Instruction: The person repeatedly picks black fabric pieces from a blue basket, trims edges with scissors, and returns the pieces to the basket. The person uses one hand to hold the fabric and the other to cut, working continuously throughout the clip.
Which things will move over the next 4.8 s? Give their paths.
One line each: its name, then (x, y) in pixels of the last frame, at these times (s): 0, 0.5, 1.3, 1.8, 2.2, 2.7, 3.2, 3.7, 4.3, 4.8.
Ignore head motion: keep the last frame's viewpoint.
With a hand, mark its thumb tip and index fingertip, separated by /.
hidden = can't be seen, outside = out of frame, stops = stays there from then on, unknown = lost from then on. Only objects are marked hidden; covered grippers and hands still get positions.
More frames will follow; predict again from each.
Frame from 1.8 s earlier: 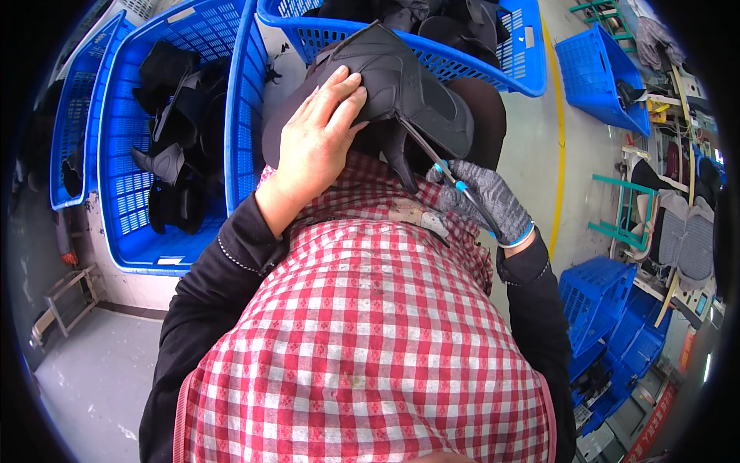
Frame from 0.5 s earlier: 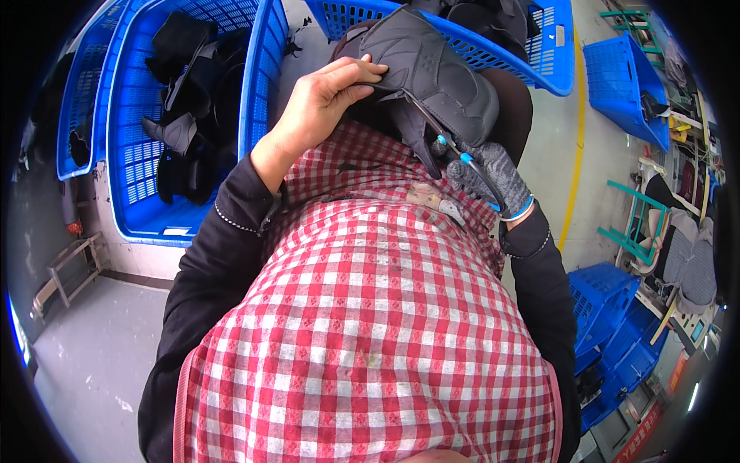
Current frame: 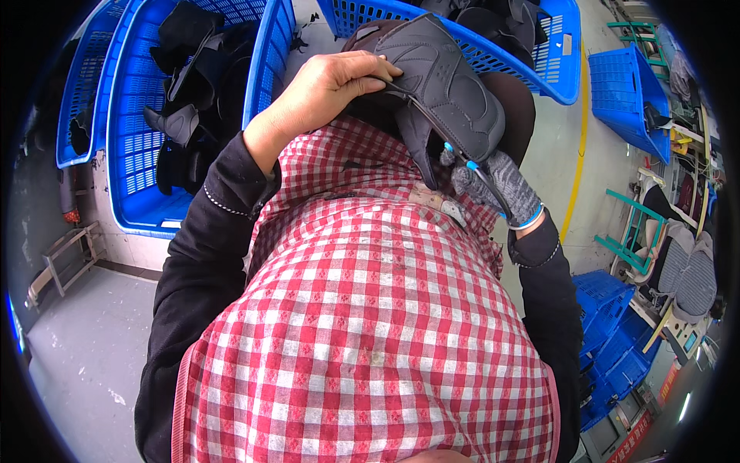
blue-handled scissors: (456, 152) (453, 154) (449, 157) (455, 155) (450, 169) (513, 154) (517, 155) (524, 133) (561, 86) (549, 95)
black fabric boot upper: (437, 90) (436, 84) (435, 84) (436, 85) (436, 92) (416, 78) (402, 76) (416, 57) (434, 42) outside
left hand: (378, 84)/(394, 74) (377, 83)/(390, 75) (379, 84)/(397, 82) (378, 85)/(394, 86) (383, 83)/(399, 86) (396, 132)/(405, 105) (399, 106)/(402, 120) (350, 57)/(378, 14) (416, 5)/(421, 12) (412, 37)/(434, 38)
right hand: (458, 160)/(446, 147) (460, 172)/(438, 170) (454, 177)/(432, 172) (448, 179)/(442, 162) (449, 200)/(451, 166) (472, 163)/(482, 133) (486, 152)/(489, 126) (487, 130)/(492, 106) (537, 78)/(536, 63) (526, 85)/(553, 56)

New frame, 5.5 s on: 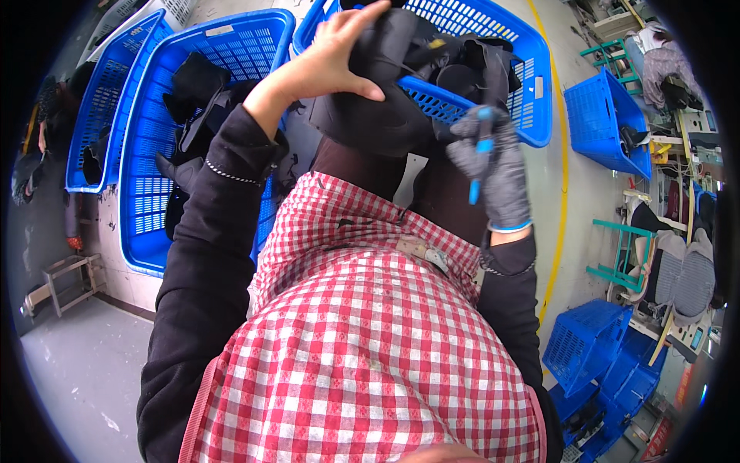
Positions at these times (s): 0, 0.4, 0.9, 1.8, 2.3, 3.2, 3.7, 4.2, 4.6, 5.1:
blue-handled scissors: (482, 148) (466, 193) (508, 136) (508, 158) (516, 167) (512, 160) (517, 172) (537, 171) (559, 175) (565, 166)
black fabric boot upper: (376, 93) (366, 112) (407, 98) (424, 93) (395, 75) (399, 65) (418, 84) (415, 88) (417, 96) (416, 97)
left hand: (376, 97)/outside (360, 104)/(341, 34) (361, 103)/(357, 79) (374, 180)/(385, 139) (324, 66)/(337, 64) (370, 137)/(372, 119) (367, 152)/(387, 145) (373, 155)/(376, 143) (366, 155)/(376, 144) (374, 161)/(367, 149)
right hand: (462, 140)/(473, 116) (458, 208)/(457, 171) (487, 142)/(483, 122) (444, 171)/(459, 139) (467, 177)/(491, 144) (480, 160)/(490, 142) (487, 162)/(493, 145) (502, 161)/(513, 144) (545, 162)/(554, 151) (520, 159)/(550, 146)

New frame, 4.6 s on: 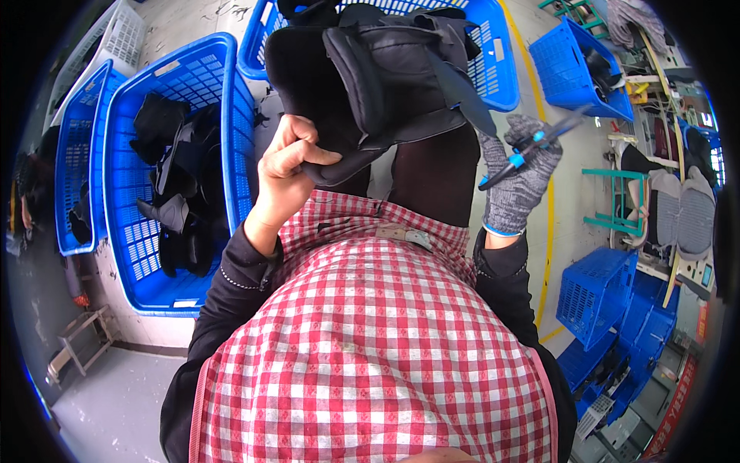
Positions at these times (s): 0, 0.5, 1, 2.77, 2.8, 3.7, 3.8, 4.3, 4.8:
blue-handled scissors: (530, 147) (534, 137) (524, 133) (508, 143) (498, 148) (447, 178) (443, 181) (470, 173) (463, 171)
black fabric boot upper: (372, 93) (369, 96) (383, 114) (165, 149) stops
black fabric boot upper: outside outside outside (409, 7) (416, 31) (380, 130) (384, 136) (394, 140) (396, 141)
left hand: (329, 168)/(335, 158) (337, 174)/(326, 165) (331, 167)/(317, 155) (349, 85)/(372, 67) (363, 117)/(388, 100) (386, 180)/(386, 168) (387, 184)/(394, 168) (400, 184)/(399, 177) (401, 189)/(399, 183)
right hand: (512, 136)/(520, 123) (485, 139)/(514, 119) (484, 135)/(508, 112) (496, 135)/(476, 135) (486, 141)/(470, 138) (408, 190)/(423, 165) (403, 195)/(419, 169) (479, 180)/(471, 160) (479, 165)/(466, 154)

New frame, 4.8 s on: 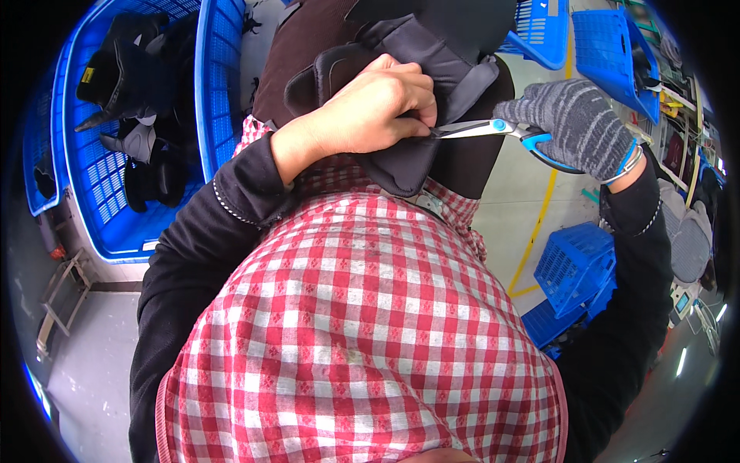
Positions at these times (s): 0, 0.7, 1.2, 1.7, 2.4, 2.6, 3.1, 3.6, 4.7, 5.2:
blue-handled scissors: (501, 127) (488, 128) (493, 133) (537, 104) (518, 136) (450, 64) (499, 74) (479, 117) (478, 106) (468, 103)
black fabric boot upper: (425, 72) (431, 71) (445, 76) (399, 75) (448, 202) (425, 157) (425, 158) (436, 170) (436, 161) (431, 159)
left hand: (422, 132)/(422, 125) (424, 131)/(426, 125) (440, 116)/(435, 108) (320, 81)/(310, 50) (452, 114)/(470, 96) (355, 108)/(350, 103) (401, 91)/(426, 77) (433, 97)/(443, 89) (436, 85)/(443, 82) (447, 82)/(452, 77)
right hand: (522, 127)/(508, 109) (510, 123)/(493, 107) (515, 134)/(501, 118) (540, 106)/(534, 83) (449, 97)/(441, 85) (464, 125)/(456, 110) (499, 138)/(503, 111) (531, 158)/(527, 130) (527, 130)/(529, 122) (515, 126)/(523, 125)

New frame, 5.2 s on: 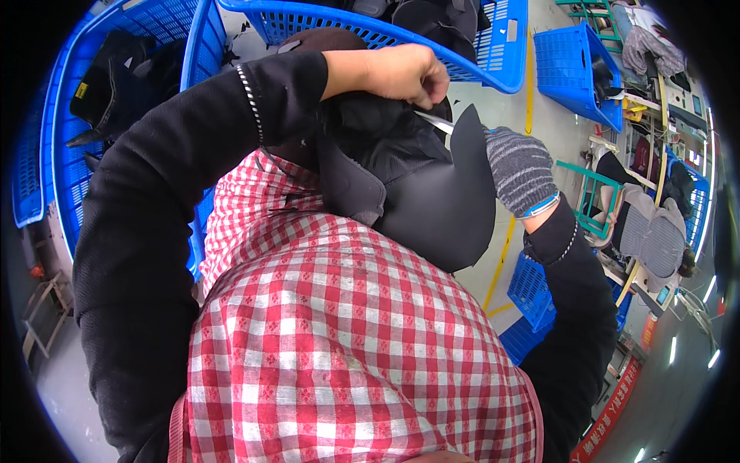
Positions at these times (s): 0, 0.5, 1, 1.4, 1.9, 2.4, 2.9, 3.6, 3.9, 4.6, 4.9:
blue-handled scissors: (443, 125) (489, 158) (469, 124) (429, 134) (410, 116) (426, 122) (434, 164) (427, 146) (433, 139) stops
black fabric boot upper: (410, 176) (381, 144) (400, 50) (398, 88) (377, 21) (381, 59) (387, 64) stops
left hand: (425, 106)/(429, 102) (396, 58)/(404, 34) (390, 135)/(411, 104) (346, 26)/outside (314, 43)/(309, 8) (353, 43)/(336, 8) (372, 81)/outside (381, 75)/outside (388, 70)/outside (389, 70)/outside (388, 64)/outside
right hand: (486, 144)/(493, 143) (477, 173)/(479, 159) (485, 125)/(468, 106) (412, 153)/(440, 124) (388, 142)/(411, 109) (399, 148)/(420, 119) (425, 174)/(417, 156) (410, 167)/(410, 139) (417, 162)/(420, 132) (422, 159)/(426, 127) (428, 156)/(433, 122)

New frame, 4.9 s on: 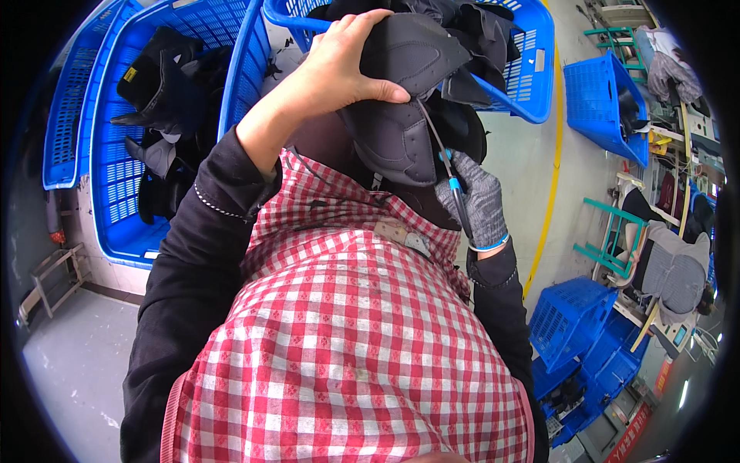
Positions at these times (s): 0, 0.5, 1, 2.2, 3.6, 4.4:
blue-handled scissors: (447, 163) (444, 155) (496, 199) (437, 84) (529, 160) (607, 196)
black fabric boot upper: (405, 90) (397, 93) (388, 73) (361, 54) (437, 147) (420, 111)
left hand: (401, 93)/(387, 12) (395, 93)/(384, 9) (379, 12)/(361, 15) (363, 111)/(367, 40) (339, 144)/(387, 104) (345, 88)/(389, 59)
right hand: (440, 184)/(447, 151) (432, 177)/(441, 140) (494, 179)/(479, 170) (439, 102)/(458, 66) (513, 170)/(514, 150) (562, 169)/(533, 140)

